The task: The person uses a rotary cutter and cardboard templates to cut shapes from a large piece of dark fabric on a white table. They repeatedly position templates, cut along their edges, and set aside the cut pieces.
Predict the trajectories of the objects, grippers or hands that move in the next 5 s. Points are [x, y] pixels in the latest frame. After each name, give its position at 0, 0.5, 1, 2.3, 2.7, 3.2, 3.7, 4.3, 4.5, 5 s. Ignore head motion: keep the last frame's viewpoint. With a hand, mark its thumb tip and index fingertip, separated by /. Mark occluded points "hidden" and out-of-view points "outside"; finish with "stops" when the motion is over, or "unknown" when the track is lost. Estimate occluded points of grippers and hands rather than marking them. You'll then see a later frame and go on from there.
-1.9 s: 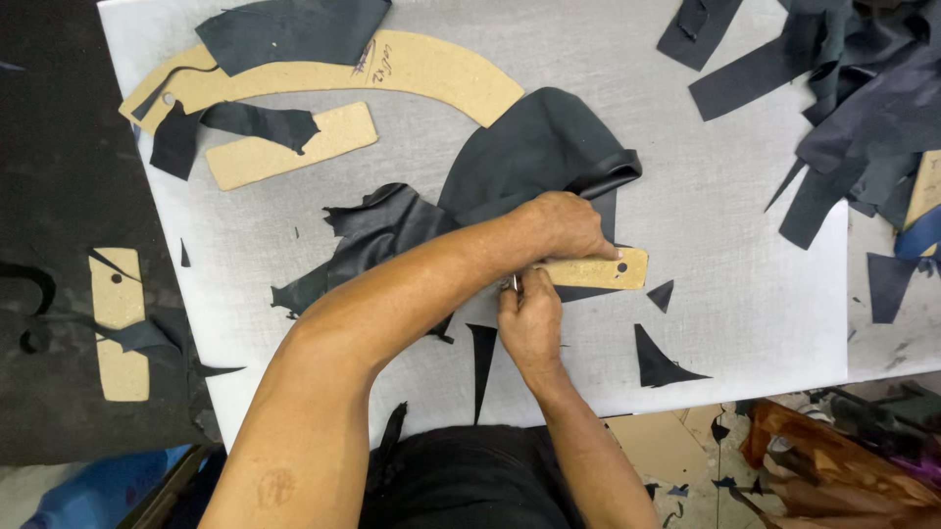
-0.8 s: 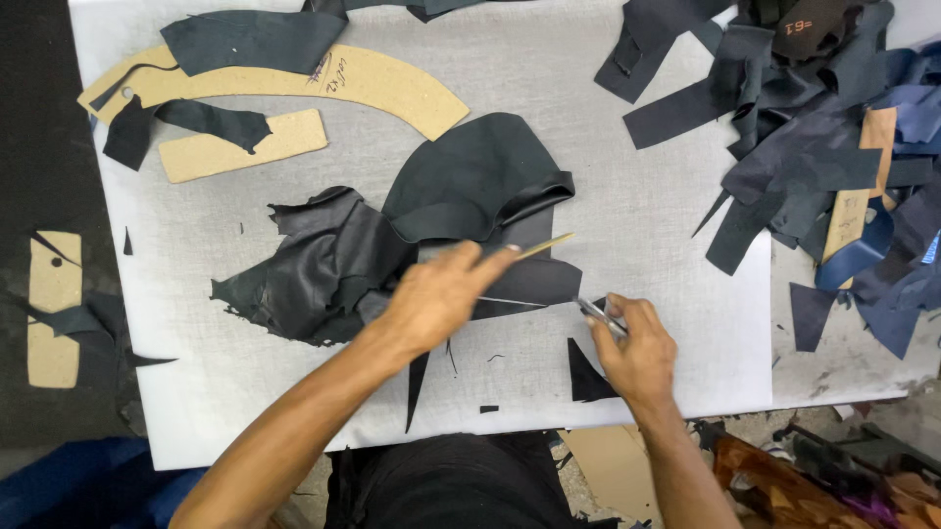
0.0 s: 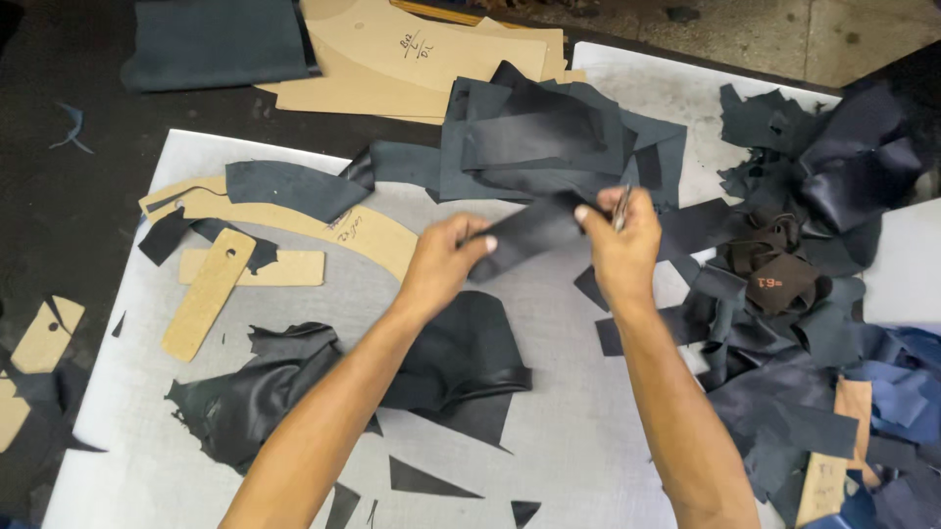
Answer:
large dark leather piece: [360, 375] [360, 375] [345, 359] outside [293, 431] [301, 412] outside [266, 317] [307, 419] [317, 425]
metal cutting knife: [622, 207] [589, 381] outside [779, 522] [560, 360] [680, 393] stops
rectangular dark leather strip: [529, 235] [489, 146] stops
left hand: [490, 245]/[488, 233] [360, 340]/[358, 319] [271, 439]/[253, 420] outside [191, 394]/[206, 353] [203, 503]/[176, 514] outside outside [149, 476]/[119, 461] [135, 517]/[104, 508]
right hand: [583, 213]/[600, 205] [574, 377]/[581, 365] outside outside/[662, 515] [562, 409]/[552, 369] [559, 398]/[592, 395] [654, 500]/[659, 507] [609, 400]/[629, 387] [583, 492]/[602, 475] [589, 481]/[616, 470]

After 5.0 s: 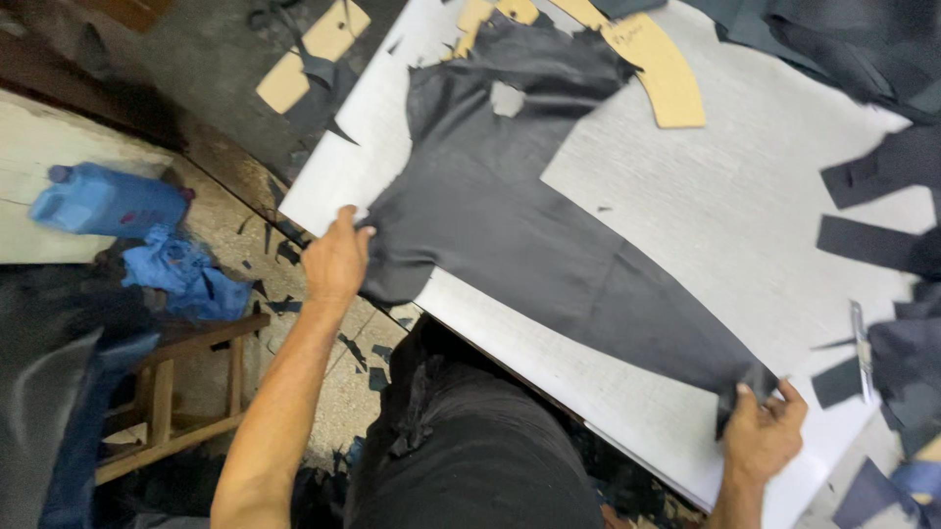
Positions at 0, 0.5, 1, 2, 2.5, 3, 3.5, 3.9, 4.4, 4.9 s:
narrow curved cardboard template: [625, 32] [625, 32] [625, 32] [625, 32] [631, 7] outside [493, 27] [355, 290] [536, 364] [657, 367]
left hand: [369, 230]/[349, 211] [625, 320]/[617, 256] [679, 420]/[722, 371] [526, 178]/[523, 149] [649, 34]/outside outside outside [336, 287]/[335, 267] [516, 358]/[519, 342] [420, 308]/[423, 300]
right hand: [743, 389]/[777, 390] [771, 398]/[804, 397] [806, 423]/[811, 419] [672, 177]/[716, 162] [673, 174]/[720, 160] [665, 184]/[713, 172] [689, 226]/[704, 212] [598, 422]/[603, 405] [702, 452]/[705, 427] [791, 465]/[785, 442]

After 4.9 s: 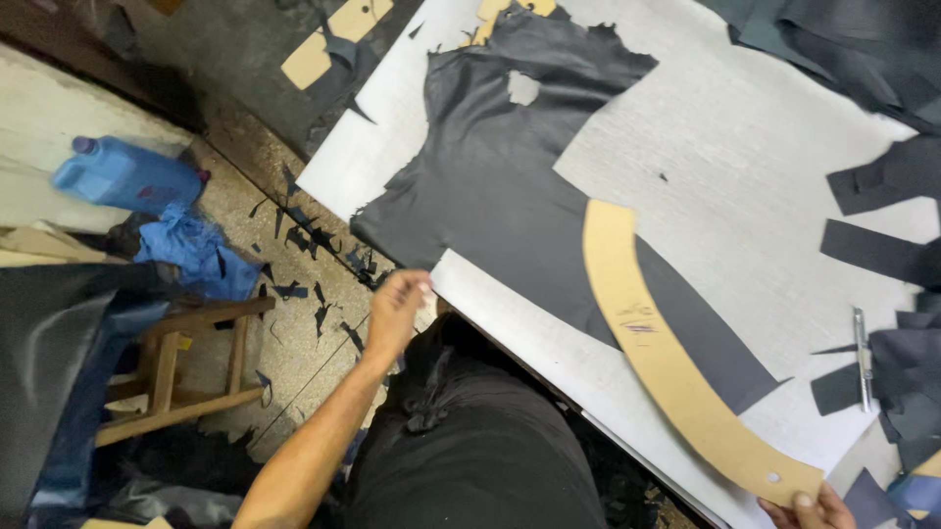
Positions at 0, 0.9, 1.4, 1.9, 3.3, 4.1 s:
large dark leather piece: [515, 213] [534, 207] [530, 228] stops
narrow curved cardboard template: [662, 360] [734, 250] [717, 155] [738, 112] stops
medium pointed cardboard template: outside outside outside outside outside [809, 92]
left hand: [425, 286]/[428, 278] [363, 252]/[355, 242] [583, 124]/[591, 102] outside outside outside
right hand: [794, 465]/[788, 442] [833, 398]/[844, 380] [723, 231]/[771, 213] [709, 227]/[766, 211] [715, 224]/[772, 211] [716, 218]/[774, 203]

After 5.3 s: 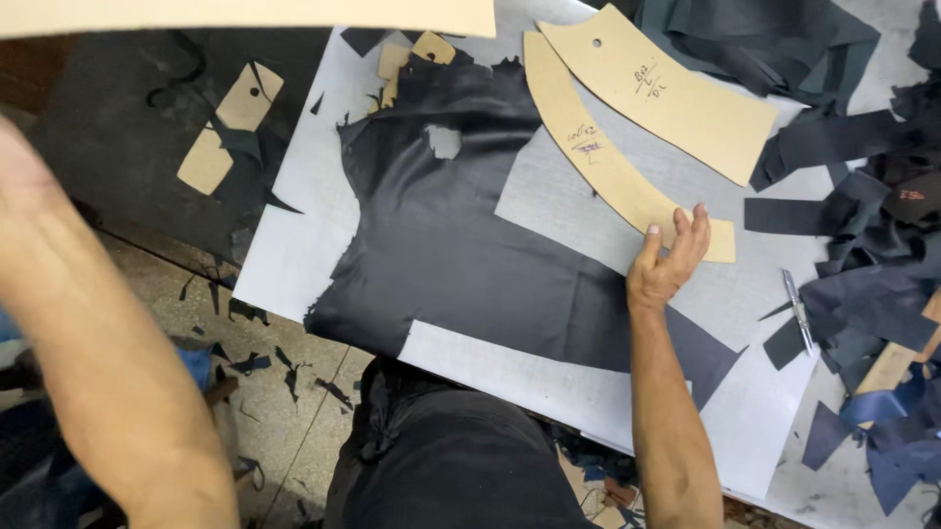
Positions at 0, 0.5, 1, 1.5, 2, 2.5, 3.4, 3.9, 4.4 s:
large dark leather piece: [463, 257] [463, 257] [463, 257] [454, 223] [492, 242] stops
medium pointed cardboard template: [659, 88] [659, 88] [659, 88] [659, 88] [659, 88] [659, 88] [735, 110] [594, 247] [534, 309]
large notched cardboard template: hidden [510, 250] [559, 344] [615, 324] [531, 314] [555, 331] [398, 132] stops
right hand: [654, 237]/[676, 218] [694, 403]/[666, 371] [676, 418]/[689, 396] [724, 402]/[736, 376] [669, 376]/[692, 357] [662, 391]/[695, 365] [827, 179]/[836, 172] [637, 383]/[638, 375] [599, 445]/[596, 433]

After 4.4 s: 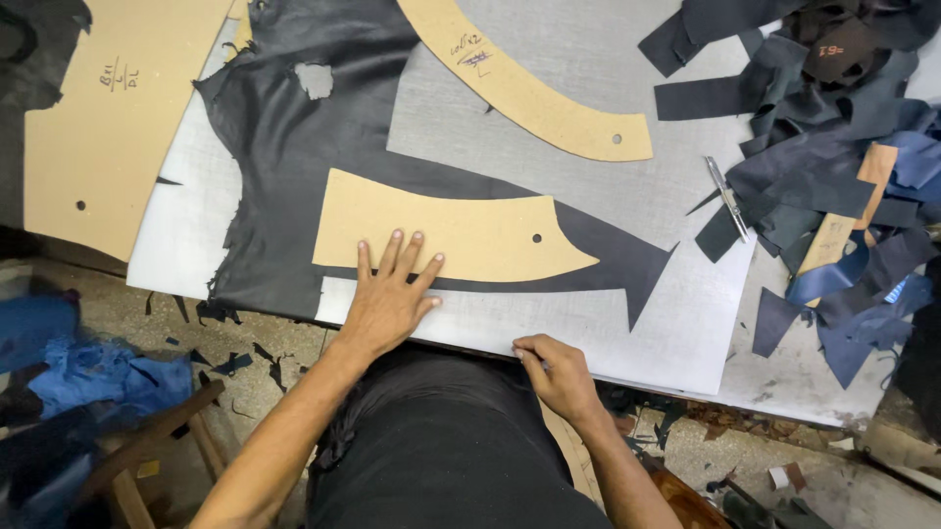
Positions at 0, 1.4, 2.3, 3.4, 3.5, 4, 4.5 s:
metal cutting knife: [726, 198] [726, 198] [726, 198] [726, 198] [726, 198] [767, 167] [661, 223]
medium pointed cardboard template: [441, 235] [473, 239] [465, 249] [468, 250] stops
left hand: [425, 291]/[438, 246] [461, 309]/[464, 267] [341, 274]/[348, 256] [345, 273]/[351, 257] [344, 276]/[351, 258] [417, 287]/[423, 269] [419, 270]/[390, 213]
right hand: [524, 348]/[522, 338] [600, 296]/[614, 274] [593, 299]/[605, 281] [590, 300]/[605, 279] [590, 302]/[605, 282] [762, 207]/[767, 182] [681, 245]/[689, 225]

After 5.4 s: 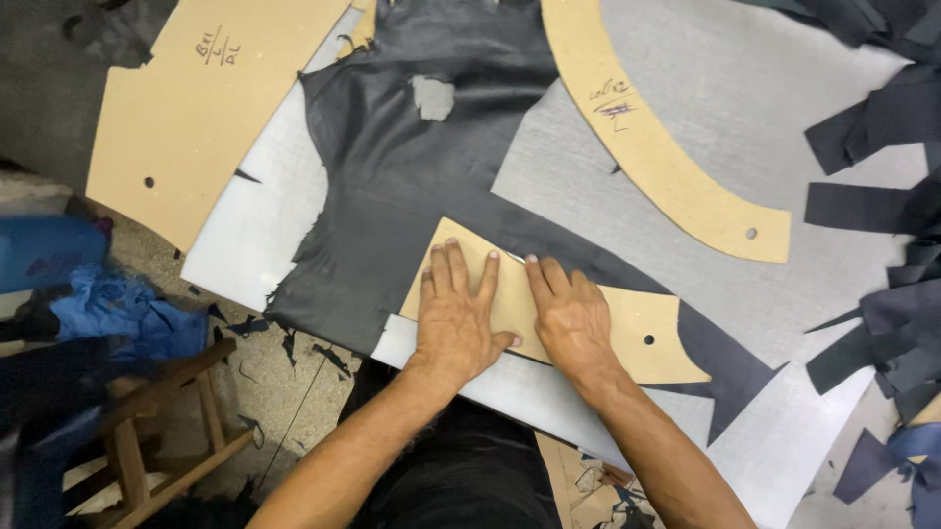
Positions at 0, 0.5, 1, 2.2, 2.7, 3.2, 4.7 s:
metal cutting knife: [518, 259] [724, 305] [700, 314] [730, 409] [716, 445] [454, 289] [464, 336]
left hand: [520, 333]/[490, 247] [523, 334]/[506, 255] [669, 366]/[687, 302] [683, 400]/[709, 365] [687, 395]/[696, 376] [507, 255]/[514, 256] [473, 281]/[533, 281]
right hand: [553, 297]/[537, 256] [750, 336]/[734, 304] [707, 356]/[708, 323] [736, 424]/[736, 394] [708, 469]/[716, 444] [445, 314]/[457, 288] [503, 376]/[483, 333]

